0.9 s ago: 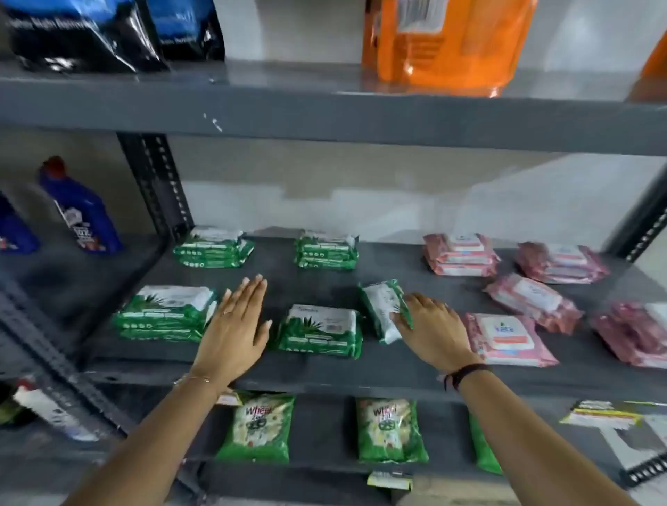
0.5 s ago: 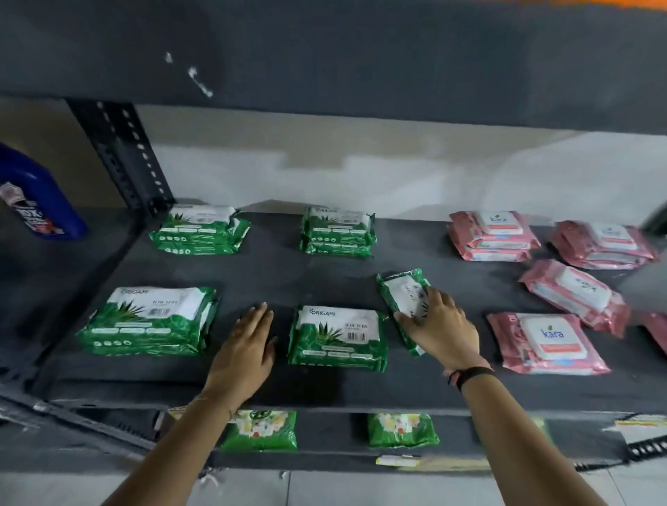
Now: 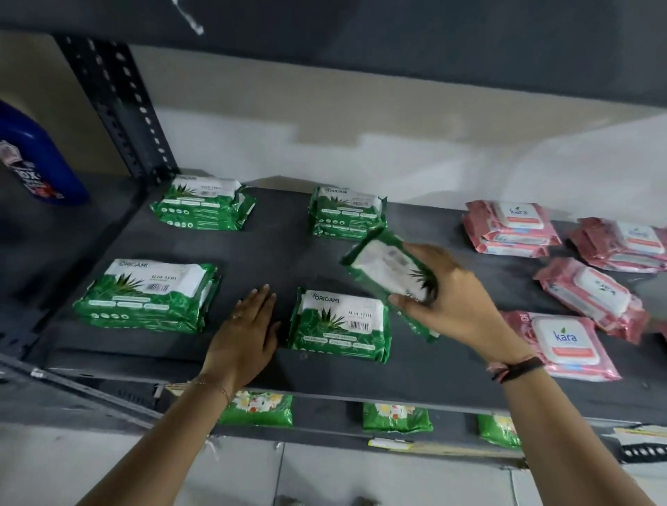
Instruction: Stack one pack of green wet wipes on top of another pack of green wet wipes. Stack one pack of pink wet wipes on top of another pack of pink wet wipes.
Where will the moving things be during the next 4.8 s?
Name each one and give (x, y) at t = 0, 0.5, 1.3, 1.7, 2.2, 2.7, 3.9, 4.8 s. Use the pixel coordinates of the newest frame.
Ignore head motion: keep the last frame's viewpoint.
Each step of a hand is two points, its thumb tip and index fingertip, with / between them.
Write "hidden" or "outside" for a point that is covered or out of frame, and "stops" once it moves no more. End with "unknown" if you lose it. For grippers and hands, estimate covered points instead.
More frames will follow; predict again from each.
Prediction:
green wet wipes pack: (393, 278) (334, 320) (343, 317) (327, 323) (327, 315) (329, 313) (340, 317) (340, 317)
pink Kara wet wipes pack: (594, 296) (594, 296) (594, 296) (594, 296) (594, 296) (594, 296) (615, 295) (593, 340)
left hand: (278, 319)/(271, 291) (276, 323)/(273, 287) (279, 324)/(271, 309) (279, 322)/(271, 304) (273, 328)/(270, 301) (276, 327)/(272, 296) (483, 347)/(455, 327) (464, 347)/(454, 323)
right hand: (389, 299)/(400, 245) (331, 338)/(321, 287) (379, 305)/(314, 286) (356, 341)/(327, 274) (333, 348)/(329, 272) (336, 352)/(330, 270) (608, 301)/(615, 260) (588, 343)/(591, 302)

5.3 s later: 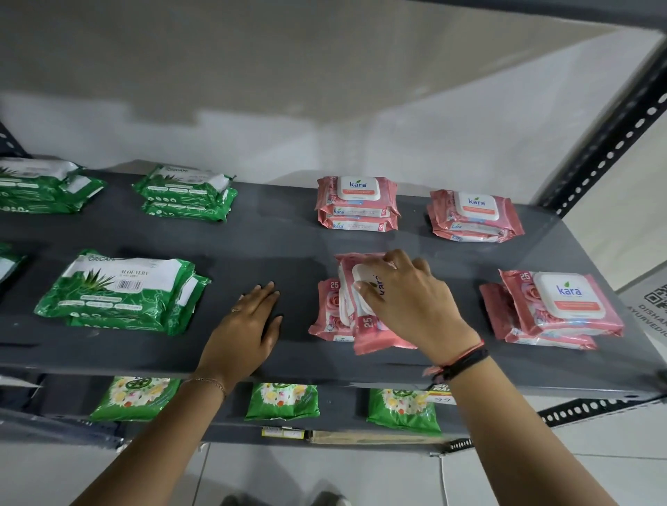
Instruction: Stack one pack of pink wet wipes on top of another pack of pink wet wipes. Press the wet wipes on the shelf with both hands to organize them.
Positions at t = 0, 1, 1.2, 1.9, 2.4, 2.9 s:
pink Kara wet wipes pack: (375, 302) (364, 293) (358, 290) (360, 291) (352, 294) (352, 294)
left hand: (279, 318)/(274, 299) (278, 315)/(276, 289) (278, 315)/(276, 288) (282, 314)/(278, 285) (153, 262)/(149, 245) (145, 264)/(150, 245)
right hand: (359, 281)/(359, 263) (372, 327)/(361, 254) (363, 324)/(360, 257) (362, 327)/(360, 250) (342, 263)/(361, 235) (338, 271)/(351, 251)

